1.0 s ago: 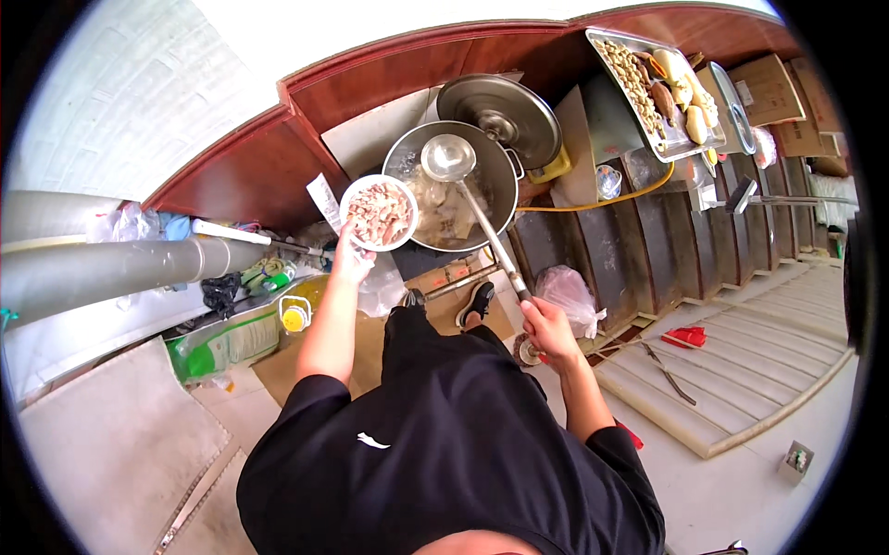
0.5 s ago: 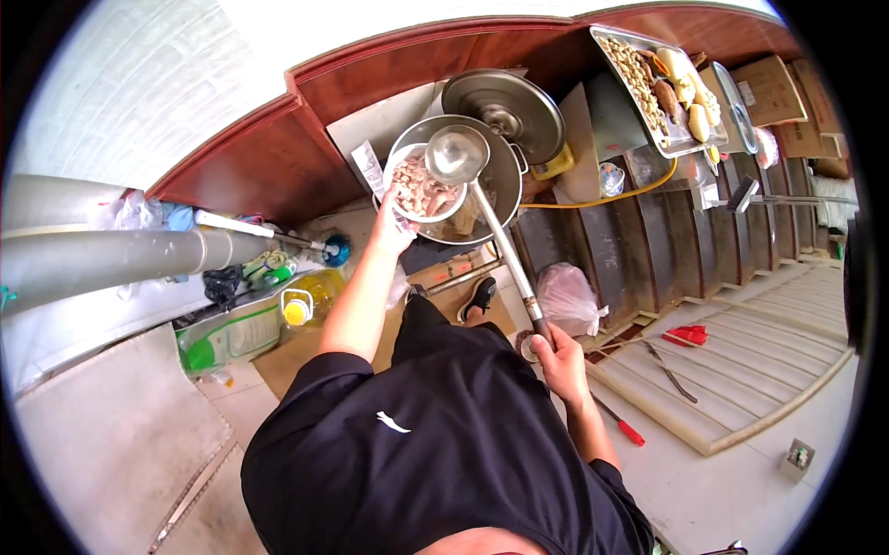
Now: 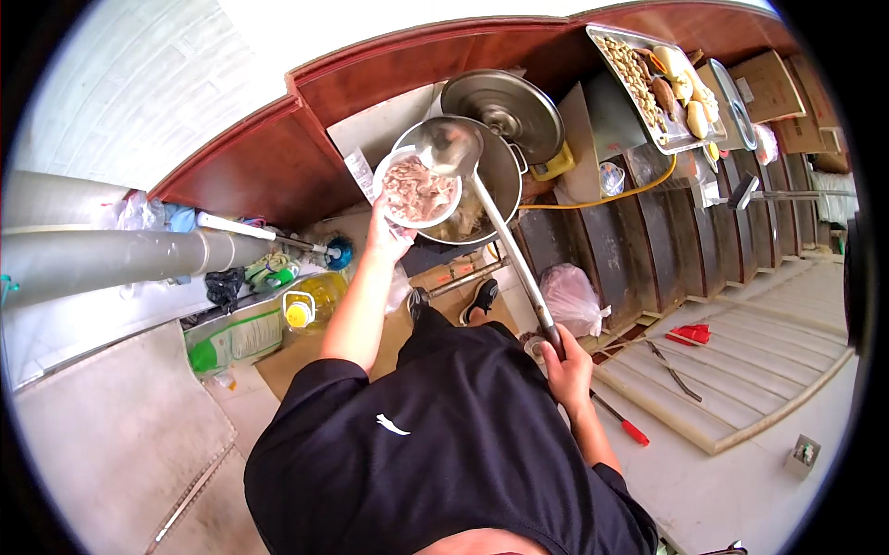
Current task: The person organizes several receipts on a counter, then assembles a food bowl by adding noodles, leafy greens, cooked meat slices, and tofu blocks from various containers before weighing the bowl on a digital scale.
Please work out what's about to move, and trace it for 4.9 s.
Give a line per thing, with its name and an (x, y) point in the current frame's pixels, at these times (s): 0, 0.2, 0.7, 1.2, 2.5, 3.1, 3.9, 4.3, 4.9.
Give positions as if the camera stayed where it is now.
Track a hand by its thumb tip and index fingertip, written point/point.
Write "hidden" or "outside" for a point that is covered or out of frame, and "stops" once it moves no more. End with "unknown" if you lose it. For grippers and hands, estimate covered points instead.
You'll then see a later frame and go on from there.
white bowl of sliced meat: (417, 187) (401, 193) (350, 235) (366, 234) (419, 207) (406, 212) (392, 227) (396, 220) (391, 227)
long steel ladle: (503, 233) (513, 227) (496, 215) (493, 222) (507, 247) (519, 226) (516, 225) (494, 244) (508, 241)
white paper receipt: (361, 175) (343, 183) (295, 232) (311, 228) (360, 199) (346, 202) (333, 219) (336, 210) (330, 223)
left hand: (383, 191)/(404, 188) (365, 201)/(384, 196) (320, 248)/(339, 233) (333, 244)/(352, 233) (385, 212)/(403, 210) (370, 218)/(390, 210) (360, 236)/(376, 228) (362, 227)/(380, 223) (356, 239)/(374, 229)
right hand: (548, 342)/(558, 322) (540, 312)/(540, 299) (509, 242)/(516, 239) (520, 268)/(514, 266) (565, 363)/(574, 337) (541, 281)/(548, 265) (566, 296)/(561, 284) (574, 352)/(570, 330) (588, 332)/(579, 314)

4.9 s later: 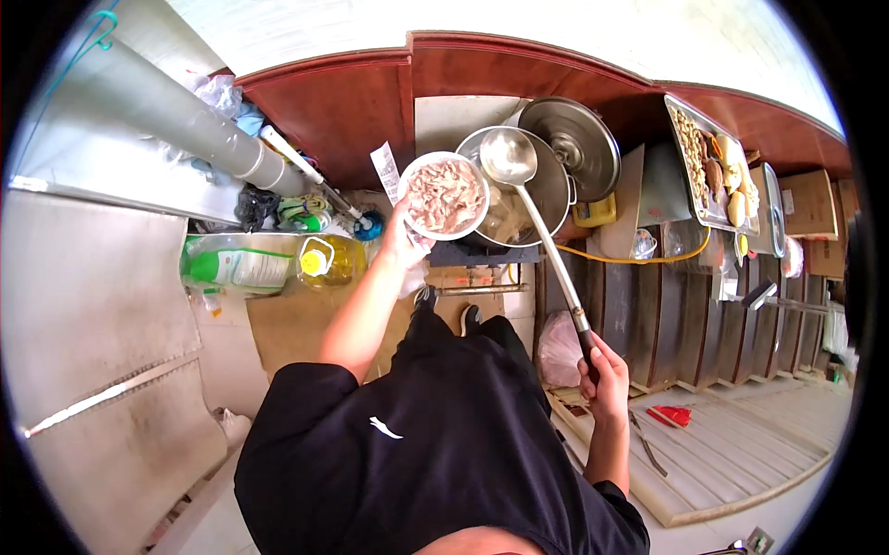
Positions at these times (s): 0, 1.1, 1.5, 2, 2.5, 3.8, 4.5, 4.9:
white bowl of sliced meat: (443, 196) (345, 463) (345, 527) (359, 554) (361, 547) (358, 554) stops
white paper receipt: (388, 173) (321, 476) (342, 538) outside (366, 554) (293, 550) outside outside
clear round plastic lid: hidden hidden (300, 548) (300, 548) (300, 548) (300, 541) outside (359, 547)
left hand: (407, 195)/(425, 195) (340, 477)/(340, 452) (349, 536)/(348, 522) outside/(365, 546) (376, 551)/(377, 544) (311, 553)/(315, 549) outside (379, 553)/(383, 549)
right hand: (595, 347)/(590, 330) (405, 397)/(392, 382) (346, 506)/(337, 494) (350, 539)/(346, 533) (352, 536)/(350, 530) (302, 531)/(297, 519) (349, 549)/(351, 543) (357, 534)/(355, 527)

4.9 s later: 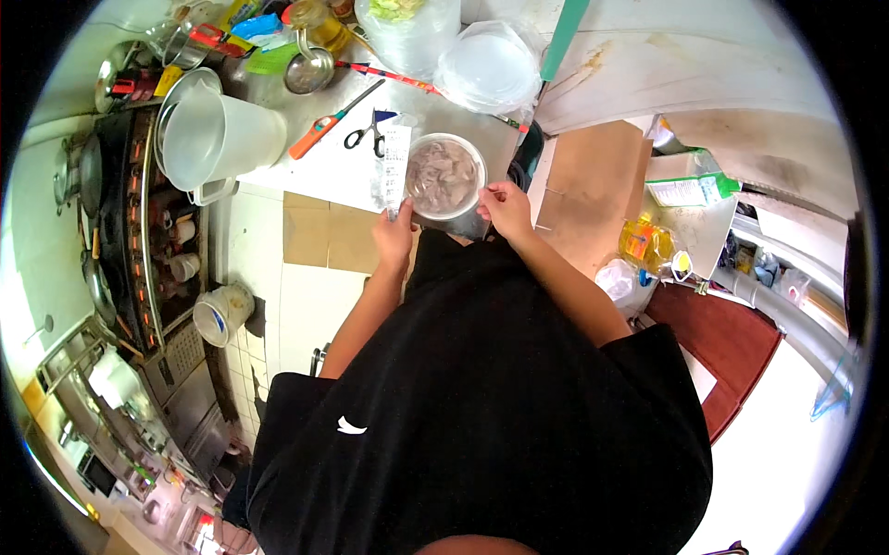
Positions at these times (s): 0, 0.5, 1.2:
white paper receipt: (394, 169) (397, 174) (398, 121)
left hand: (410, 202)/(412, 209) (417, 204)/(418, 210) (402, 155)/(402, 159)
right hand: (482, 190)/(487, 189) (470, 200)/(473, 204) (486, 164)/(487, 167)

